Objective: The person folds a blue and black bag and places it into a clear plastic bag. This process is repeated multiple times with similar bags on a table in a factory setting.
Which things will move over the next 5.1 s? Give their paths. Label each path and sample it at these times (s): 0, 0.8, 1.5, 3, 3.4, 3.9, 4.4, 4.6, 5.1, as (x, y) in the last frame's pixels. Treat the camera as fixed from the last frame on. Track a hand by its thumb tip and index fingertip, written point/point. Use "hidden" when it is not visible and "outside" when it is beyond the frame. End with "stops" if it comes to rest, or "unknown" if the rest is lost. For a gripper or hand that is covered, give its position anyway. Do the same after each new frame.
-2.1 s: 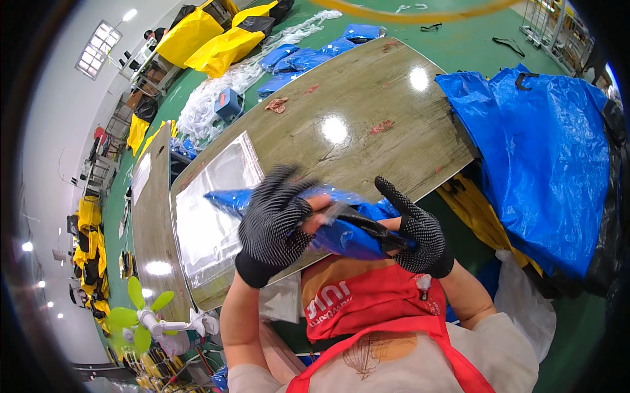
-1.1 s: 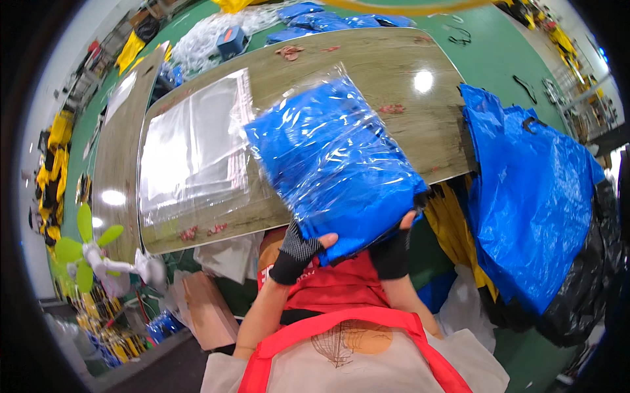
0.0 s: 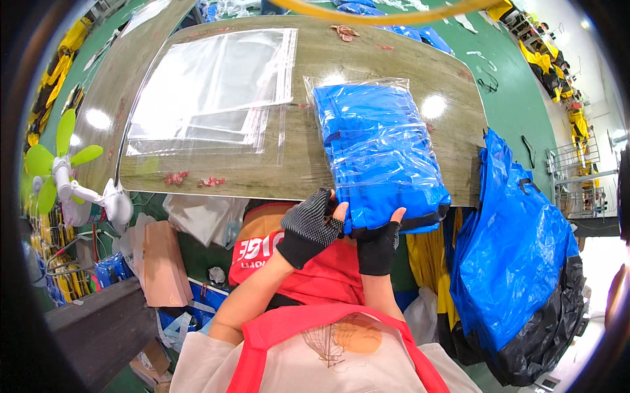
folded blue and black bag: (380, 160) (363, 164) (321, 227) (439, 130) (407, 136) (515, 120) (465, 106) (380, 92) (382, 109)
clear plastic bag: (374, 142) (358, 150) (322, 217) (418, 169) (390, 183) (492, 172) (435, 134) (372, 90) (383, 106)
left hand: (346, 204)/(335, 209) (347, 198)/(339, 181) (262, 299)/(264, 268) (299, 27)/(305, 16) (234, 28)/(264, 39) outside (483, 2)/outside (546, 208)/(556, 165) (373, 181)/(362, 168)
right hand: (408, 212)/(384, 195) (396, 214)/(381, 200) (357, 305)/(360, 272) (528, 154)/(503, 141) (497, 149)/(480, 146) (597, 163)/(587, 151) (496, 207)/(565, 120) (438, 190)/(453, 164) (413, 206)/(415, 189)

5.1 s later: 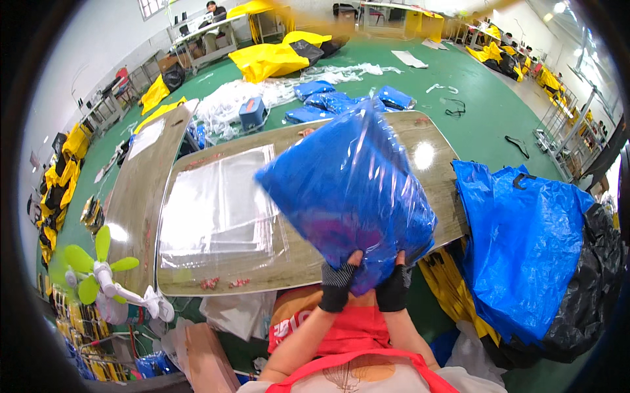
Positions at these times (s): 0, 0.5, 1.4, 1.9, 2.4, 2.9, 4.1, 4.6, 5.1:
folded blue and black bag: (349, 195) (376, 216) (359, 263) (390, 253) (343, 255) (359, 283) (354, 260) (339, 246) (344, 240)
clear plastic bag: (349, 192) (376, 216) (360, 275) (388, 263) (344, 251) (358, 279) (354, 256) (339, 246) (344, 240)
left hand: (358, 252)/(350, 244) (326, 278)/(316, 255) (314, 246)/(303, 214) (193, 219)/(239, 211) (297, 175)/(290, 174) (347, 218)/(338, 225) (305, 198)/(312, 202) (270, 194)/(283, 200) (268, 193)/(276, 191)
right hand: (399, 258)/(401, 244) (442, 241)/(452, 225) (442, 218)/(447, 184) (510, 198)/(491, 191) (389, 175)/(388, 183) (377, 202)/(378, 209) (311, 197)/(311, 191) (438, 111)/(438, 112) (405, 172)/(393, 176)

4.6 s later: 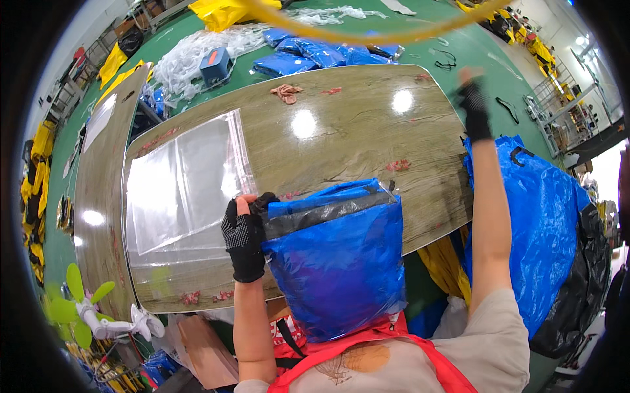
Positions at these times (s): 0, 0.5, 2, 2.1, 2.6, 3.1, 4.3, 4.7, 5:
folded blue and black bag: (337, 257) (347, 260) (369, 281) (364, 280) (357, 96) hidden hidden hidden hidden
clear plastic bag: (337, 257) (347, 260) (369, 281) (364, 280) (357, 96) hidden hidden hidden hidden
large blue and black bag: (546, 236) (546, 236) (546, 236) (546, 236) (553, 250) (513, 241) (331, 171) (337, 223) (326, 230)
left hand: (239, 197)/(258, 199) (237, 204)/(246, 193) (363, 260)/(322, 232) (325, 248)/(295, 222) (267, 40)/(279, 44) (357, 119)/(344, 109) (297, 194)/(290, 159) (238, 259)/(217, 230) unknown
right hand: (457, 78)/(455, 78) (424, 164)/(406, 165) (385, 256)/(393, 215) (382, 255)/(389, 219) (484, 158)/(479, 165) (272, 352)/(249, 342) (404, 116)/(401, 96) (428, 241)/(412, 228) (397, 274)/(394, 246)

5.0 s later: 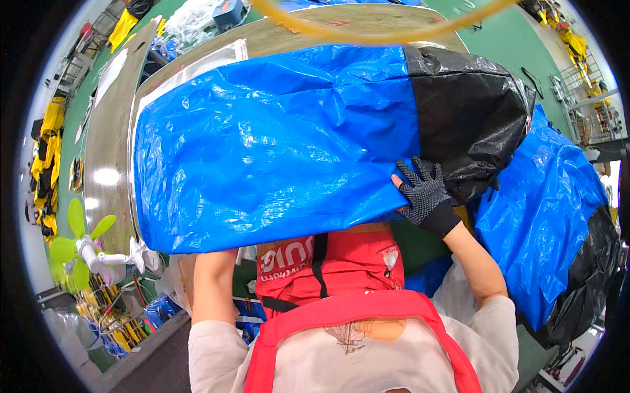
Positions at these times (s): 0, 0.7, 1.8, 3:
large blue and black bag: (320, 147) (383, 141) (355, 134) (320, 147)
right hand: (398, 210)/(396, 177) (441, 117)/(458, 92) (428, 103)/(430, 97) (420, 114)/(427, 104)

